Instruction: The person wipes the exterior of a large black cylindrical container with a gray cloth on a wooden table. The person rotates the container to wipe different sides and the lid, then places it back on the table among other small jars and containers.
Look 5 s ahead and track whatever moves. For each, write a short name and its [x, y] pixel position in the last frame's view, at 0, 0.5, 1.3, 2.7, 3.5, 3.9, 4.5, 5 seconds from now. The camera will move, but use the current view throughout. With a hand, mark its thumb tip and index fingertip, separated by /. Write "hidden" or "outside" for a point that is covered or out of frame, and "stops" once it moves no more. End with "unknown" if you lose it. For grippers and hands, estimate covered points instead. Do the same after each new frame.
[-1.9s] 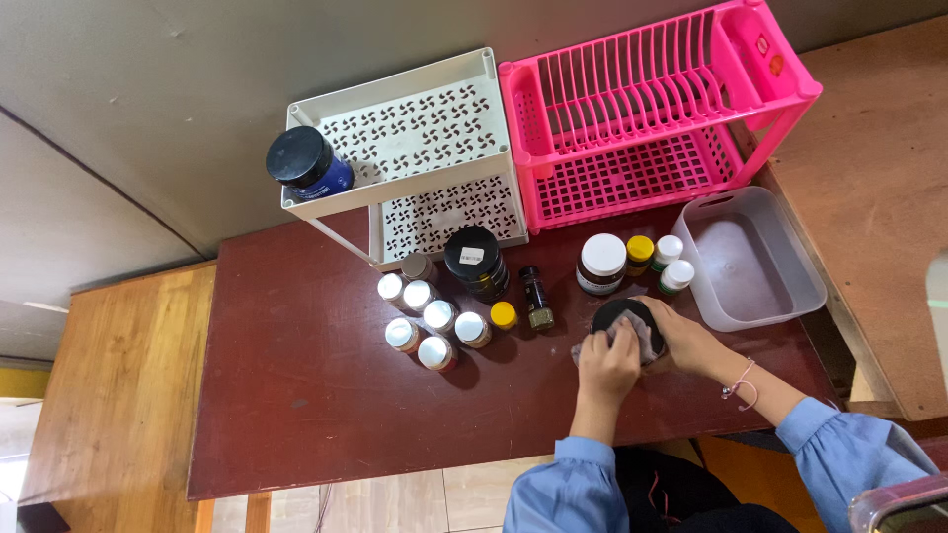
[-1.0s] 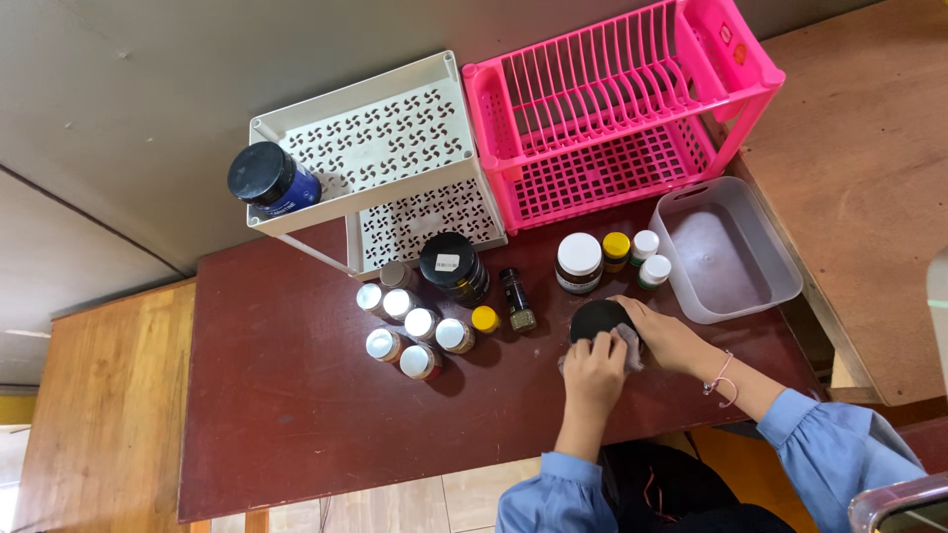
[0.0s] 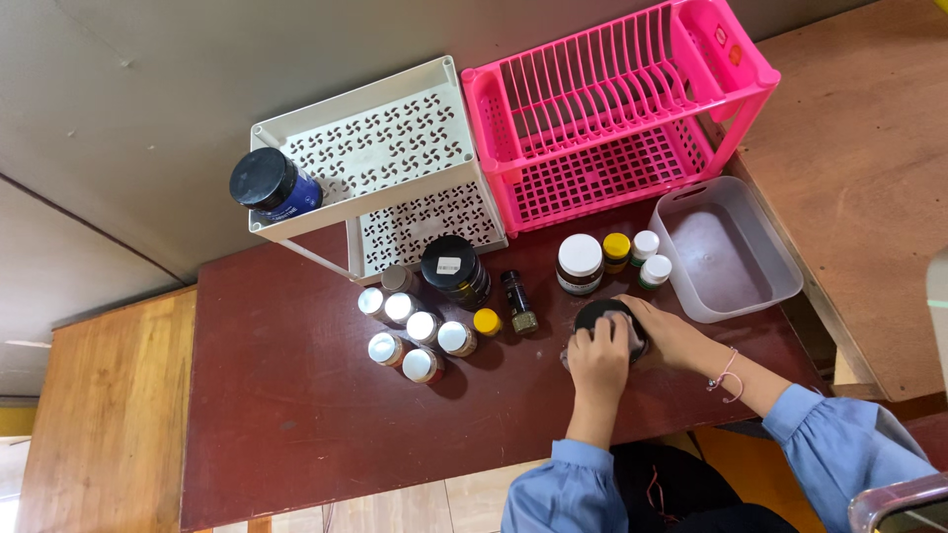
large black cylindrical container: [609, 329] [618, 336] [618, 335] [604, 341] [607, 340] [625, 329] [598, 361] [613, 356]
gray cloth: [616, 330] [598, 314] [612, 337] [604, 335] [623, 304] [639, 294] [626, 340] [637, 343]
left hand: [614, 330]/[613, 314] [607, 323]/[588, 299] [568, 308]/[593, 296] [570, 324]/[584, 306] [576, 321]/[586, 306] [627, 298]/[607, 297] [610, 349]/[596, 304] [622, 363]/[607, 325]
right hand: [631, 368]/[616, 298] [624, 379]/[615, 298] [637, 342]/[632, 287] [603, 373]/[590, 312] [626, 311]/[628, 292] [647, 300]/[642, 295] [619, 331]/[608, 327] [627, 328]/[616, 321]

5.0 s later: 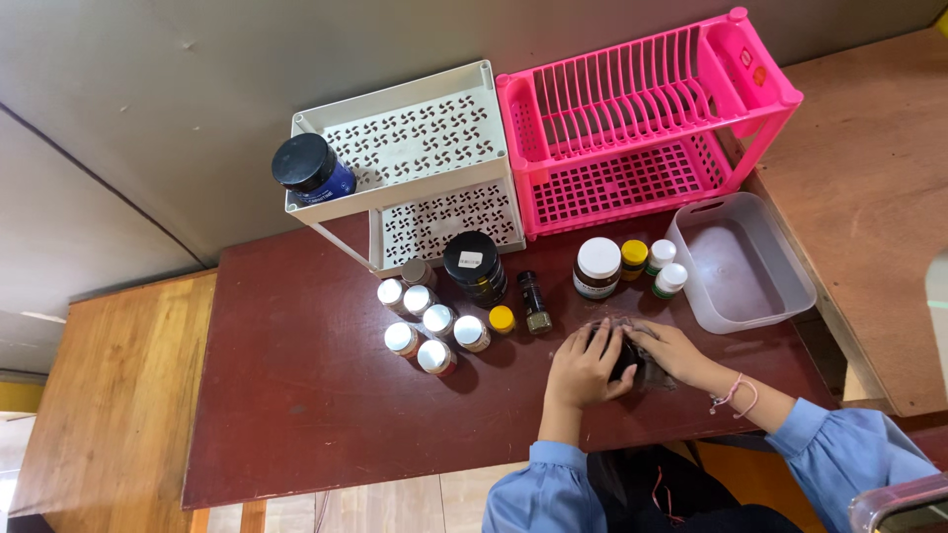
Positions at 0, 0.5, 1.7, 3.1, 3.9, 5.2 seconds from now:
gray cloth: [643, 349] [625, 354] [646, 345] [634, 329] [634, 333] [633, 341]
left hand: [631, 364]/[617, 327] [582, 354]/[570, 328] [640, 361]/[616, 301] [594, 321]/[607, 310] stops
right hand: [634, 334]/[623, 328] [621, 349]/[616, 329] [640, 345]/[628, 311] [635, 367]/[622, 343] [638, 358]/[624, 336] [636, 369]/[615, 351]

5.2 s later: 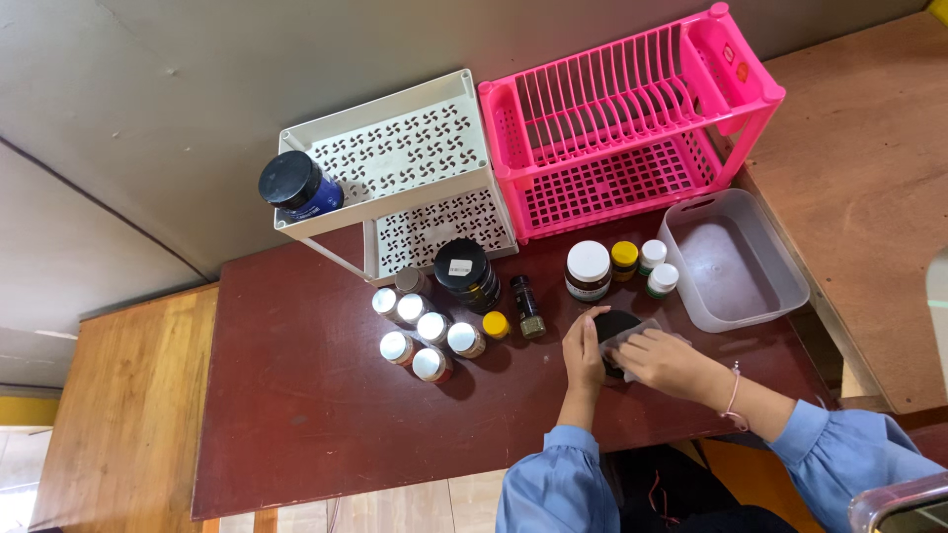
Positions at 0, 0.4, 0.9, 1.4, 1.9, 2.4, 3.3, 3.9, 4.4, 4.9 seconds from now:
large black cylindrical container: [618, 341] [618, 343] [619, 342] [620, 340] [620, 341] [619, 342] [624, 342] [597, 356] [603, 362] [608, 356]
gray cloth: [630, 339] [633, 329] [637, 331] [630, 337] [631, 338] [629, 332] [640, 322] [650, 354] [654, 356] [654, 361]
left hand: [587, 317]/[606, 310] [587, 318]/[604, 310] [589, 318]/[606, 309] [590, 319]/[606, 309] [590, 320]/[607, 310] [590, 320]/[607, 310] [591, 317]/[609, 308] [566, 336]/[574, 322] [589, 355]/[576, 329] [637, 380]/[578, 321]
right hand: [633, 367]/[612, 350] [630, 357]/[618, 340] [634, 360]/[619, 347] [633, 369]/[616, 356] [629, 370]/[615, 358] [633, 362]/[617, 346] [639, 349]/[622, 329] [628, 334]/[622, 318] [630, 342]/[618, 325] [633, 341]/[630, 325]

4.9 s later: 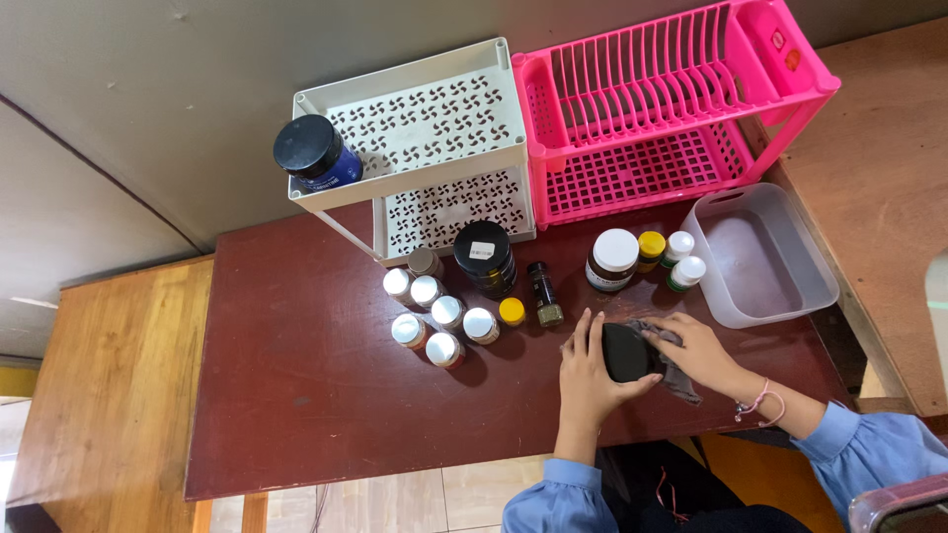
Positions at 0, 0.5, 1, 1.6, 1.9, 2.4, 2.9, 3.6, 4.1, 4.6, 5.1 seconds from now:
large black cylindrical container: [627, 352] [636, 354] [644, 355] [636, 351] [639, 355] [636, 350] [642, 347] [651, 340] stops
gray cloth: [670, 360] [673, 362] [676, 361] [672, 355] [673, 360] [671, 356] [674, 347] [659, 342] [654, 356] [661, 360] [645, 360]
left hand: [656, 378]/[597, 315] [659, 386]/[606, 315] [659, 382]/[618, 315] [655, 373]/[609, 311] [657, 384]/[614, 317] [653, 375]/[611, 310] [658, 375]/[618, 308] [674, 374]/[626, 300] [685, 363]/[640, 306] [660, 346]/[638, 302] [672, 359]/[631, 305]
right hand: [649, 338]/[645, 322] [649, 334]/[642, 317] [650, 333]/[641, 317] [649, 334]/[641, 318] [647, 331]/[642, 319] [651, 329]/[646, 317] [657, 329]/[649, 314] [652, 352]/[643, 331] [653, 364]/[641, 347] stops

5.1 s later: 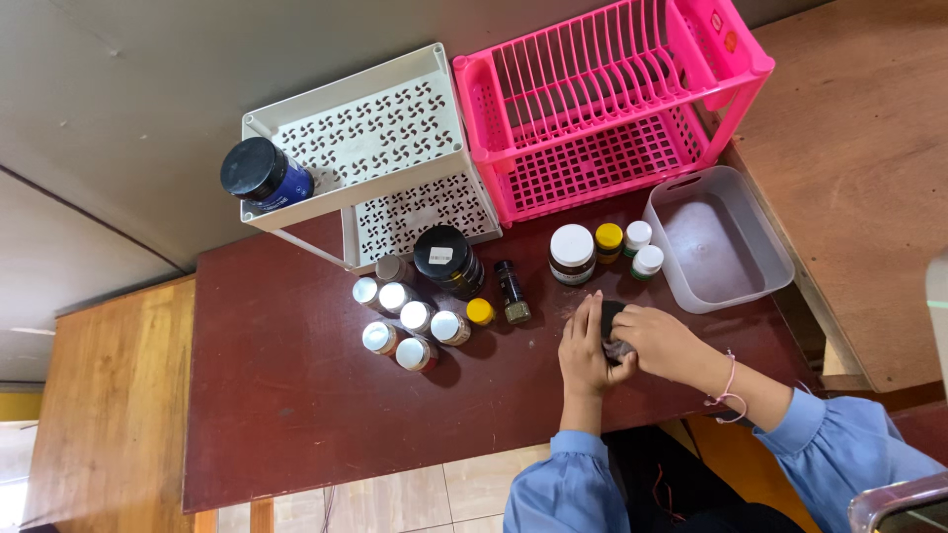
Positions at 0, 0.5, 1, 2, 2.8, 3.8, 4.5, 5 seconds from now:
large black cylindrical container: [615, 330] [616, 338] [618, 337] [608, 348] [612, 342] [603, 351] [609, 336] [601, 327]
gray cloth: [618, 348] [628, 353] [623, 353] [606, 351] [625, 345] [626, 322] [631, 313] [512, 340]
left hand: [638, 347]/[597, 296] [641, 354]/[596, 305] [644, 359]/[600, 305] [622, 354]/[590, 317] [620, 351]/[591, 312] [596, 350]/[575, 313] [625, 326]/[595, 294] [518, 351]/[496, 338]
right hand: [631, 353]/[616, 340] [638, 367]/[621, 356] [631, 362]/[613, 345] [616, 363]/[596, 352] [636, 359]/[615, 351] [614, 317]/[612, 294] [630, 280]/[615, 274] [608, 361]/[587, 279]

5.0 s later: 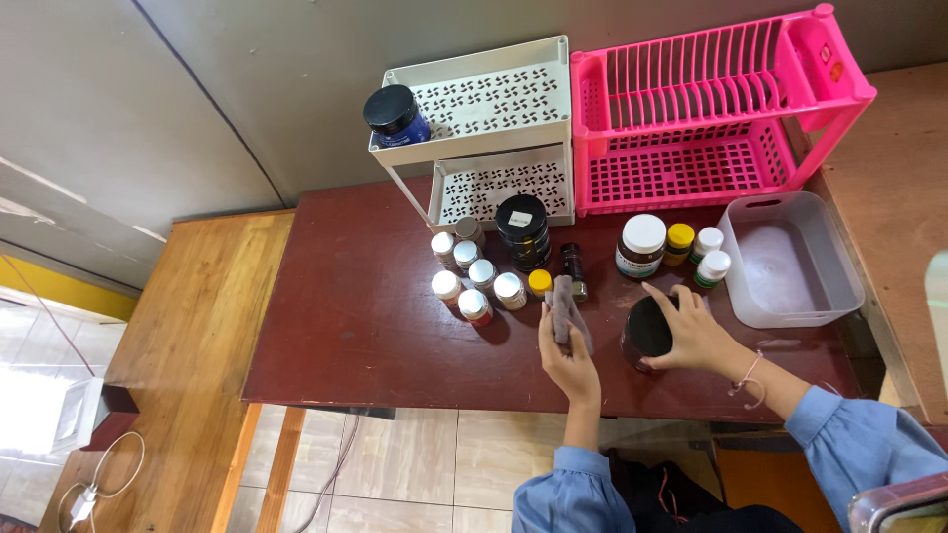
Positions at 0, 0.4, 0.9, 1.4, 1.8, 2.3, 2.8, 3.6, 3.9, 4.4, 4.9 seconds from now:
large black cylindrical container: [649, 332] [676, 305] [692, 300] [698, 309] [706, 292] [694, 315] [696, 309] [701, 316] [691, 312] [695, 333] [687, 338]
gray cloth: [566, 314] [680, 342] [693, 311] [634, 295] [716, 304] [635, 308] [710, 312] [679, 299] [711, 296] [651, 319] [630, 320]
left hand: [569, 324]/[551, 309] [705, 380]/[703, 345] [733, 337]/[729, 299] [645, 283]/[623, 264] [752, 323]/[750, 283] [672, 269]/[651, 253] [720, 341]/[709, 307] [672, 286]/[665, 262] [742, 319]/[735, 277] [654, 291]/[653, 291] [620, 297]/[633, 301]
right hand: [648, 365]/[646, 285] [715, 311]/[729, 263] [754, 302]/[724, 300] [721, 325]/[756, 276] [773, 297]/[769, 275] [713, 332]/[748, 284] [754, 298]/[754, 288] [727, 323]/[746, 282] [745, 308]/[755, 282] [717, 357]/[739, 289] [715, 356]/[730, 291]

